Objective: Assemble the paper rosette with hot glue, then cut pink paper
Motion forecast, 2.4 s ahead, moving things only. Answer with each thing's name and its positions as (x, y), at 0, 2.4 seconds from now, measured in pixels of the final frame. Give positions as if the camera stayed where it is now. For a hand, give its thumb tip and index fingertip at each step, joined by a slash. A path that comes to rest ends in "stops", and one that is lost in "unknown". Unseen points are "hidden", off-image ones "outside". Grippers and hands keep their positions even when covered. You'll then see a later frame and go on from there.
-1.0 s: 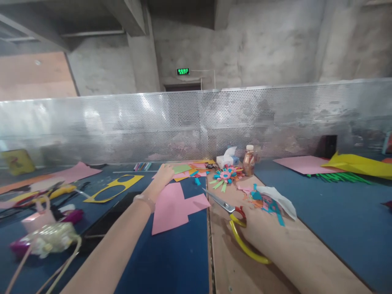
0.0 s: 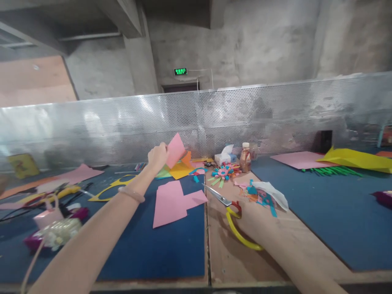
notched pink paper offcut: (174, 203) (165, 169)
rectangular pink paper sheet: (175, 150) (222, 220)
left hand: (168, 148)/(165, 149) (185, 163)/(182, 159)

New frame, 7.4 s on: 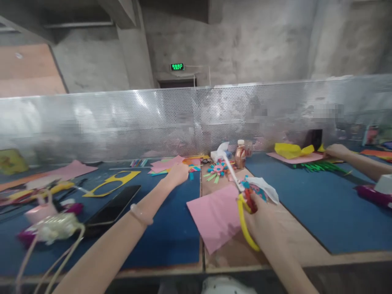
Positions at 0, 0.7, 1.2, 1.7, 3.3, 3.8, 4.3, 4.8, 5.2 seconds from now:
scissors with red and yellow handles: (243, 192) (261, 180) (253, 185) (236, 199) (239, 197) stops
rectangular pink paper sheet: (217, 215) (222, 215) (211, 196) (206, 195) hidden hidden (184, 176) (191, 179) (195, 177)
right hand: (243, 205)/(243, 200) (248, 192)/(264, 183) (252, 195)/(255, 184) (240, 206)/(233, 195) (172, 196)/(167, 176) (135, 242)/(117, 229) (180, 186)/(181, 164) (195, 176)/(193, 172) (196, 176)/(198, 169)

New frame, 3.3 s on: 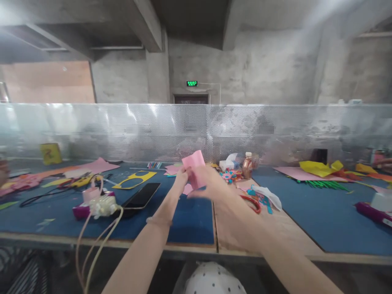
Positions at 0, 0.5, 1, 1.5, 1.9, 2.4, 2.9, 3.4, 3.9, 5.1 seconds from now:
rectangular pink paper sheet: hidden hidden (201, 177) (206, 180) (208, 179) stops
right hand: (194, 190)/(191, 174) (164, 223)/(151, 210) (197, 185)/(199, 167) (209, 179)/(207, 175) (209, 179)/(210, 173) (210, 179)/(209, 174) (210, 179)/(209, 174) (209, 178)/(210, 175) (210, 176)/(210, 175) (211, 175)/(210, 176)

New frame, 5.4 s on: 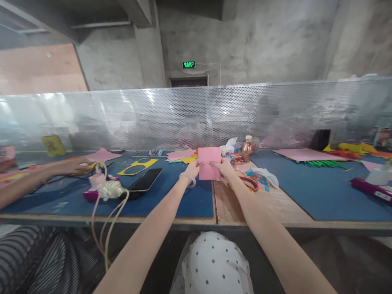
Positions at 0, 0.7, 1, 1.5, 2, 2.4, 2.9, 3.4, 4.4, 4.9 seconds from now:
left hand: (206, 162)/(206, 163) (206, 161)/(207, 163) (206, 161)/(207, 163) (205, 161)/(205, 160) (202, 159)/(201, 159) (201, 161)/(200, 155) (201, 161)/(200, 155) (201, 161)/(200, 156) (201, 160)/(200, 159) (202, 162)/(200, 160)

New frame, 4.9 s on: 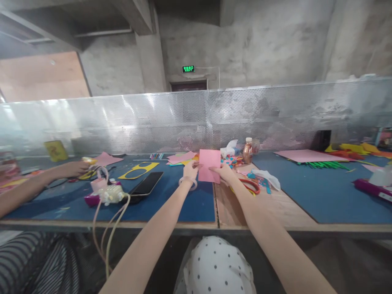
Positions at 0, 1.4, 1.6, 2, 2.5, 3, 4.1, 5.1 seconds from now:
rectangular pink paper sheet: (209, 166) (204, 164) (206, 168) (206, 170) (207, 172) (207, 171) (209, 171) (209, 174)
left hand: (202, 165)/(201, 163) (197, 161)/(195, 159) (199, 164)/(197, 161) (201, 167)/(199, 165) (201, 168)/(200, 167) (206, 172)/(203, 171) (207, 177)/(204, 176) (206, 175)/(204, 176)
right hand: (211, 164)/(209, 166) (211, 167)/(210, 170) (209, 171)/(207, 174) (210, 169)/(207, 173) (210, 170)/(208, 173) (210, 174)/(209, 174) (216, 166)/(215, 167) (219, 165)/(221, 168)

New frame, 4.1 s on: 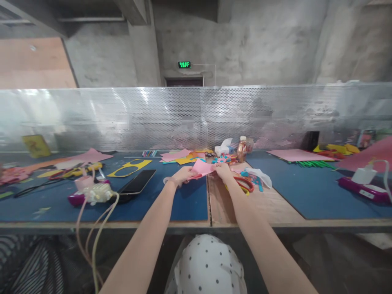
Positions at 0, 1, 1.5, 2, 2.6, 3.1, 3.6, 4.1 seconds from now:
rectangular pink paper sheet: (203, 169) (203, 172) (201, 178) (206, 171) (200, 165) (196, 163) stops
left hand: (201, 174)/(198, 174) (200, 173)/(198, 174) (200, 175)/(198, 176) (199, 173)/(198, 174) (196, 164)/(196, 164) (193, 161)/(192, 162) (192, 160)/(191, 161) (189, 159)/(190, 161)
right hand: (210, 164)/(209, 165) (213, 163)/(215, 166) (204, 167)/(206, 167) (190, 183)/(191, 183) (207, 164)/(206, 168) (199, 170)/(198, 175) (200, 172)/(200, 175) (202, 171)/(201, 176)

